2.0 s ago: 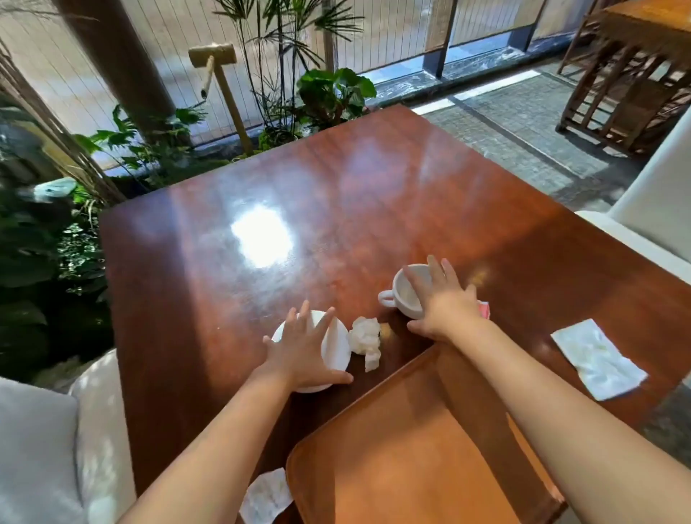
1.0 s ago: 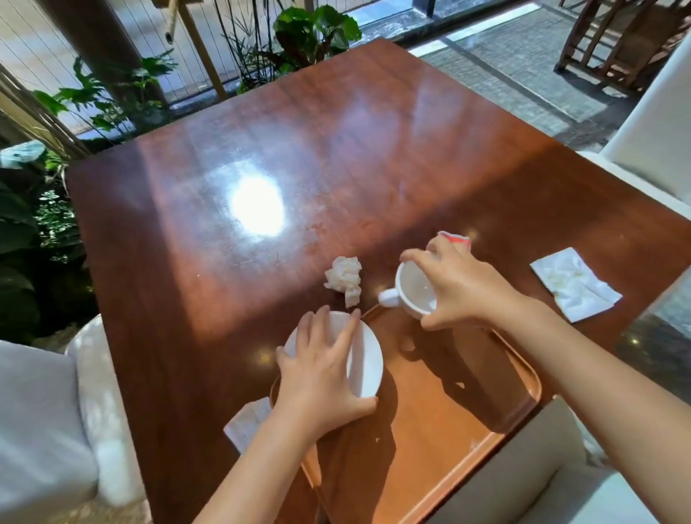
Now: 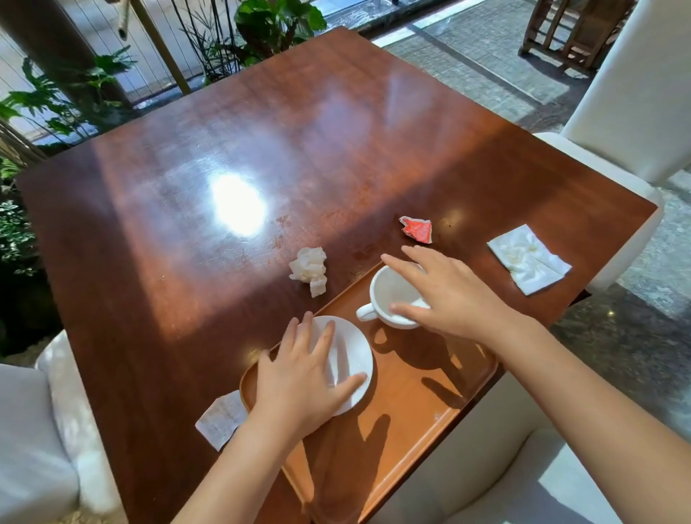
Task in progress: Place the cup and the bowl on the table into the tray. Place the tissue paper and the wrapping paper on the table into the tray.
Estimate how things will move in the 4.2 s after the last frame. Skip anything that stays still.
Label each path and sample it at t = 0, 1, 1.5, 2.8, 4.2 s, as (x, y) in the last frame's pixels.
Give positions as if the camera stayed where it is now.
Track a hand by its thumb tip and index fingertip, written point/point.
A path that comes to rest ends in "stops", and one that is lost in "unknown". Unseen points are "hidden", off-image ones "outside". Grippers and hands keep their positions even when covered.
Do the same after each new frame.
crumpled tissue: (309, 267) (318, 270) (410, 389) (264, 352) (264, 352)
flat white napkin: (528, 259) (516, 262) (445, 332) (455, 348) (455, 348)
red wrapper: (417, 229) (417, 229) (417, 229) (415, 229) (375, 447)
white printed wrapper: (221, 419) (221, 419) (221, 419) (238, 408) (338, 467)
left hand: (364, 367)/(333, 310) (320, 271)/(319, 252) (414, 407)/(419, 375) (225, 427)/(227, 386) (333, 463)/(331, 439)
right hand: (389, 306)/(385, 252) (523, 269)/(512, 258) (456, 377)/(447, 354) (424, 246)/(404, 216) (390, 476)/(382, 461)

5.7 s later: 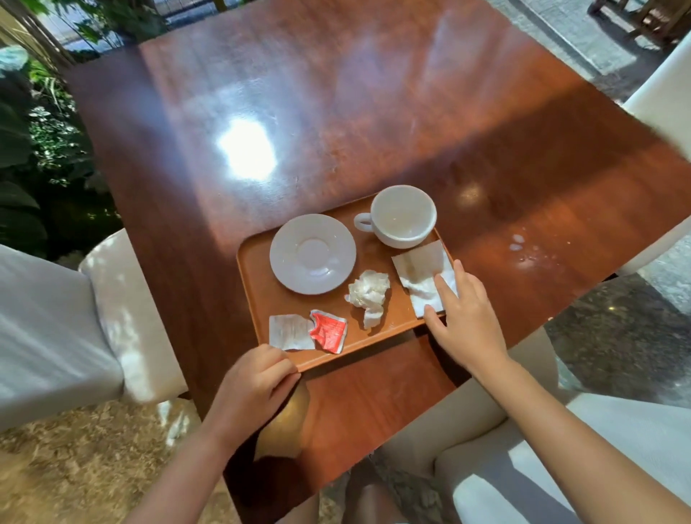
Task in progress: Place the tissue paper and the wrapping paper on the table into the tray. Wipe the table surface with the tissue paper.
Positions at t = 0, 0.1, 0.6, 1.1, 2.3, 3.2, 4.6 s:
flat white napkin: (425, 278) (425, 278) (425, 278) (380, 262) (592, 241) (541, 292) (574, 225)
orange-brown tray: (345, 283) (326, 274) (297, 262) stops
left hand: (294, 365)/(286, 374) (278, 356)/(270, 364) (324, 350)/(323, 319) (393, 374)/(399, 331) (426, 353)/(427, 320) (424, 358)/(428, 318) (422, 358)/(428, 317)
right hand: (427, 308)/(440, 278) (409, 300)/(422, 269) (389, 277)/(384, 260) (381, 283)/(374, 279) (563, 246)/(566, 220) (521, 309)/(513, 280) (553, 232)/(560, 206)

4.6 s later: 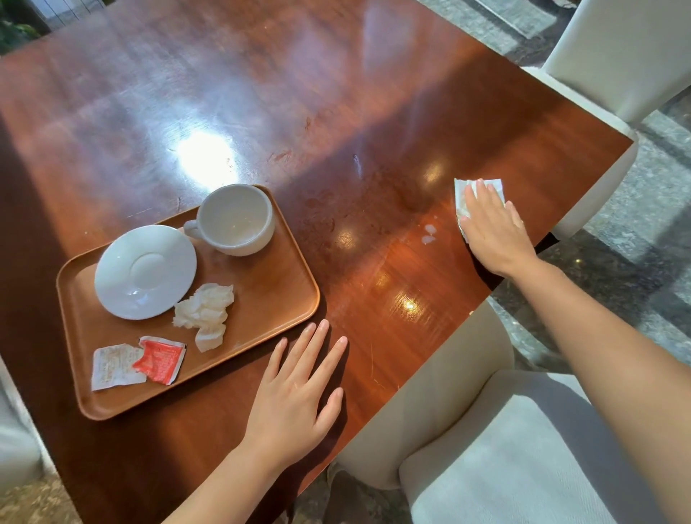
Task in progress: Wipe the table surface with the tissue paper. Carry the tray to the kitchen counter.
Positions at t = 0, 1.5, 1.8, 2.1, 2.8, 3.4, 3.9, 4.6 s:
flat white napkin: (479, 206) (373, 364) (364, 407) (363, 431) (276, 264) (269, 280) (280, 283) (280, 283)
orange-brown tray: (186, 301) (186, 301) (186, 301) (186, 301) (186, 301) (186, 301) (186, 301) (196, 293)
left hand: (337, 384)/(340, 334) (335, 384)/(336, 335) (320, 399)/(319, 349) (301, 414)/(302, 363) (283, 429)/(285, 375) (283, 431)/(287, 376) (101, 371)/(99, 324) (76, 344)/(77, 349)
right hand: (465, 215)/(471, 185) (377, 392)/(356, 366) (384, 430)/(346, 405) (386, 449)/(341, 434) (272, 287)/(264, 259) (268, 308)/(271, 289) (297, 258)/(301, 224) (306, 250)/(302, 246)

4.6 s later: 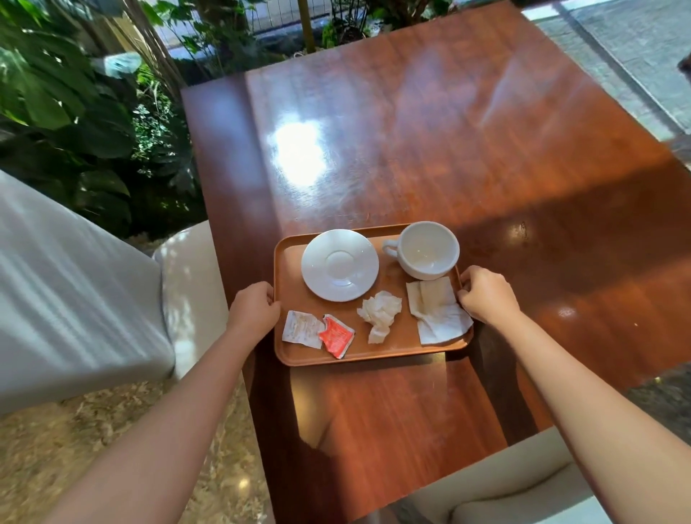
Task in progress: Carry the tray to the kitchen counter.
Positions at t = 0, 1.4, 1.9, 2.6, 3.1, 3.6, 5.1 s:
orange-brown tray: (371, 295) (45, 354) outside outside outside outside outside
left hand: (275, 301)/(273, 304) outside outside unknown
right hand: (468, 292)/(461, 286) (245, 249)/(223, 260) outside outside outside outside outside

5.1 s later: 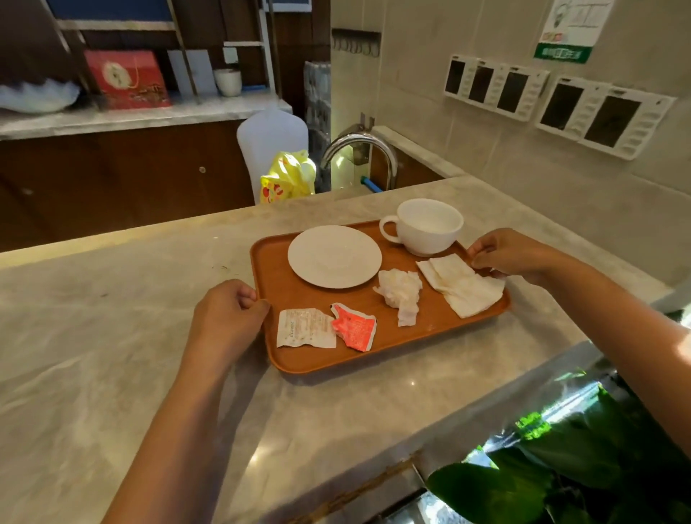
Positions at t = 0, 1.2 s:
orange-brown tray: (375, 292) (365, 277)
right hand: (474, 263)/(466, 266) (441, 248)/(440, 246)

